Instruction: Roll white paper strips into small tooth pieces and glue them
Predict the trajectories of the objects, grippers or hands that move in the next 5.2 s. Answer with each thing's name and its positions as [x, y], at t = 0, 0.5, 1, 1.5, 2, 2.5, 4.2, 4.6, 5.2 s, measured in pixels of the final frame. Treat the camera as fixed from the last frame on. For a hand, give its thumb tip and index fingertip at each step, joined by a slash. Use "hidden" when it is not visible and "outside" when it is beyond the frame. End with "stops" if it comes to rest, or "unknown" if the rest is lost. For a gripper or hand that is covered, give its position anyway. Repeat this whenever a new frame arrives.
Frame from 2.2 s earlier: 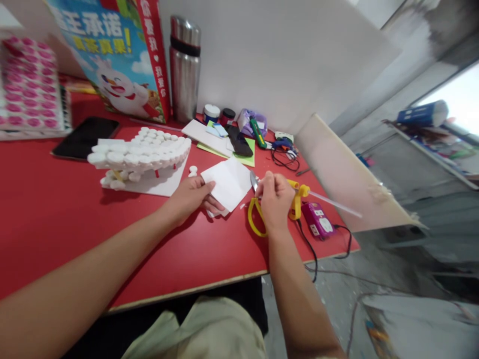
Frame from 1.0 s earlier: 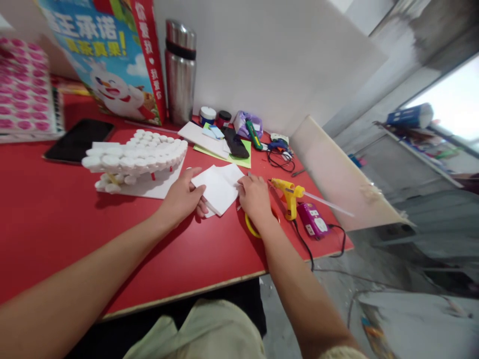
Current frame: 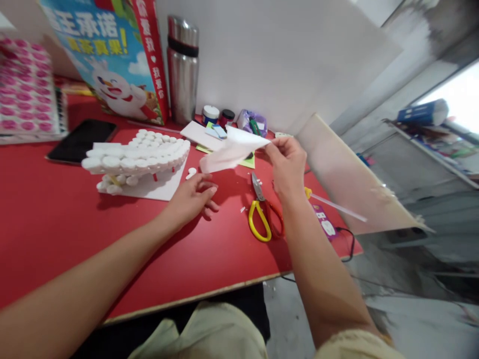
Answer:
single white tissue sheet: [223, 159] [247, 182] [211, 176] [206, 177] [289, 117] [230, 187] [229, 235] [227, 234] [225, 229]
folded white tissue: [243, 144] [260, 144] [233, 162] [238, 169] stops
small white rolled paper tooth: [189, 177] [189, 177] [189, 177] [189, 177] [189, 177] hidden [188, 186] [190, 187] [191, 182]
left hand: [217, 189]/[215, 182] [236, 210]/[229, 174] [224, 191]/[232, 199] [238, 228]/[223, 240] [233, 191]/[235, 211] [221, 186]/[219, 177] [187, 183]/[189, 184] [193, 188]/[192, 192] [192, 182]/[195, 180]
right hand: [271, 142]/[272, 146] [274, 140]/[277, 144] [257, 158]/[255, 156] [216, 193]/[216, 194] [317, 120]/[310, 120] [265, 164]/[249, 173] [234, 219]/[225, 210] [233, 220]/[224, 210] [232, 215]/[224, 205]

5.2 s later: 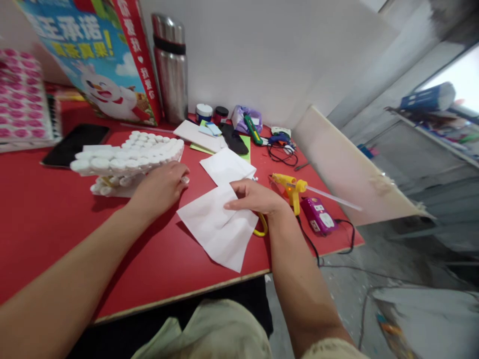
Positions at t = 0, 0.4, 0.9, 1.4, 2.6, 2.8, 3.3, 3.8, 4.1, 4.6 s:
single white tissue sheet: [219, 225] [220, 229] [227, 204] [223, 212] [206, 230] stops
small white rolled paper tooth: [186, 181] [186, 180] [203, 177] [206, 181] [205, 183] [209, 184] [213, 183] [209, 179] stops
left hand: [186, 180]/[189, 178] [185, 182]/[187, 181] [204, 180]/[207, 173] [207, 182]/[206, 182] [214, 186]/[211, 182] [219, 192]/[217, 181] [217, 187]/[218, 175] [212, 183]/[217, 176] [213, 186]/[218, 177] [215, 184]/[213, 174]
right hand: [224, 210]/[218, 202] [226, 216]/[221, 208] [231, 188]/[225, 177] [210, 180]/[209, 175] [206, 180]/[209, 188] [211, 182]/[218, 191] [215, 176]/[218, 189] [214, 180]/[217, 180] [214, 181]/[217, 182] [241, 189]/[243, 194]

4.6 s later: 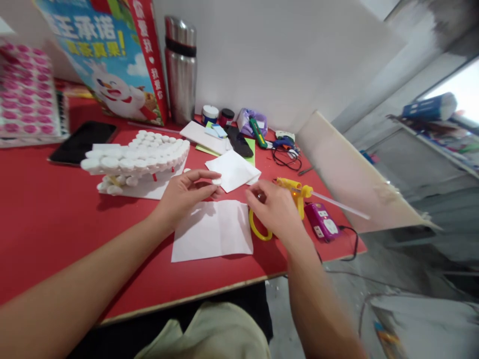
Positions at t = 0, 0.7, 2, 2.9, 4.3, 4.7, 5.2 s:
scissors with yellow and red handles: [260, 220] [271, 219] [255, 227] [254, 226] [265, 197] [270, 207] [270, 207]
single white tissue sheet: [213, 231] [213, 231] [213, 231] [213, 231] [213, 231] [212, 226] [243, 164]
small white rolled paper tooth: [216, 182] [218, 183] [225, 194] [225, 192] [204, 181] [201, 184] [205, 186]
left hand: [221, 186]/[219, 177] [221, 188]/[216, 178] [232, 201]/[226, 190] [231, 199]/[223, 189] [208, 186]/[204, 183] [201, 183]/[200, 189] [196, 162]/[203, 166]
right hand: [246, 192]/[248, 198] [274, 227]/[274, 209] [239, 234]/[252, 212] [244, 229]/[250, 217] [249, 207]/[252, 198] [219, 215]/[218, 206] [256, 161]/[259, 162]

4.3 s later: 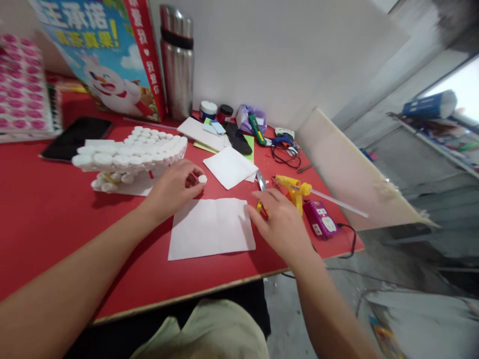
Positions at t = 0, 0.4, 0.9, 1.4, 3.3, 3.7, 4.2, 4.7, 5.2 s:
scissors with yellow and red handles: [264, 194] [271, 203] stops
single white tissue sheet: [212, 228] [209, 224] [241, 161] [215, 185] [226, 196] [222, 197] [222, 191] [228, 210] [217, 176]
left hand: [206, 183]/[202, 181] [199, 181]/[198, 186] [193, 159]/[201, 163] [199, 164]/[195, 156] [212, 178]/[209, 181] [208, 171]/[212, 171] [207, 170]/[209, 173] [213, 177]/[210, 183] [190, 154]/[189, 163]
right hand: [248, 204]/[251, 195] [217, 213]/[217, 204] [255, 158]/[259, 159] [236, 167]/[230, 172] [220, 172]/[213, 183] [212, 188]/[213, 193] [213, 195]/[216, 184] [224, 198]/[223, 195] [242, 173]/[238, 178]

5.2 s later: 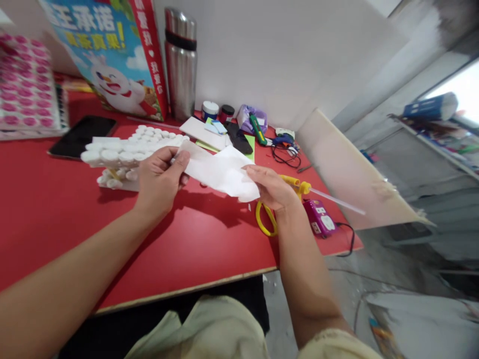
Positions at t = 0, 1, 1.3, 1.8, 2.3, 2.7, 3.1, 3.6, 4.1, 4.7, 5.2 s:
single white tissue sheet: [219, 172] [233, 202] [233, 201] [232, 206] [232, 206] [229, 203] [224, 199] [230, 200] [225, 186] [233, 202] [242, 208]
left hand: [193, 151]/[192, 160] [220, 175]/[216, 182] [221, 179]/[218, 184] [212, 180]/[214, 178] [216, 183]/[215, 187] [213, 180]/[211, 189] [216, 174]/[211, 188] [221, 177]/[208, 192] [215, 177]/[212, 175] [215, 182]/[215, 177] [218, 185]/[215, 184]
right hand: [243, 171]/[239, 176] [258, 159]/[239, 149] [215, 185]/[221, 179] [217, 184]/[215, 184] [218, 181]/[212, 180] [219, 180]/[214, 181] [219, 183]/[209, 182] [257, 155]/[238, 164] [214, 181]/[213, 180] [216, 182]/[217, 180] [213, 186]/[221, 188]

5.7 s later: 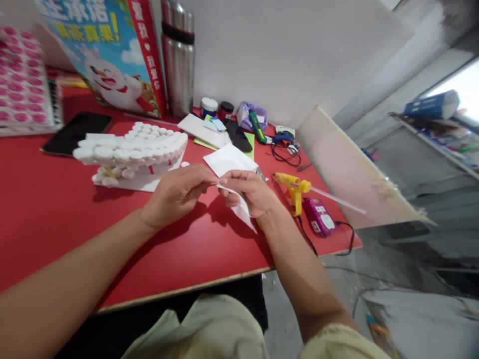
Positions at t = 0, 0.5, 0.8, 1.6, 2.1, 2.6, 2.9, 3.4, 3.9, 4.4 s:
single white tissue sheet: [239, 206] [243, 210] [245, 211] [222, 183] [225, 183] [238, 209] [238, 211] [233, 210] [234, 211] [228, 211]
left hand: [211, 183]/[218, 186] [208, 184]/[220, 187] [209, 186]/[220, 188] [220, 181]/[209, 194] [219, 183]/[211, 196] [212, 179]/[215, 184] [214, 179]/[219, 183] [209, 180]/[214, 179] [207, 177]/[221, 173] [213, 175]/[216, 173]
right hand: [219, 182]/[223, 185] [219, 184]/[222, 187] [220, 185]/[223, 187] [217, 184]/[215, 183] [220, 183]/[222, 189] [217, 175]/[223, 182] [219, 177]/[223, 182] [213, 175]/[217, 185] [212, 172]/[219, 179] [214, 176]/[217, 184]

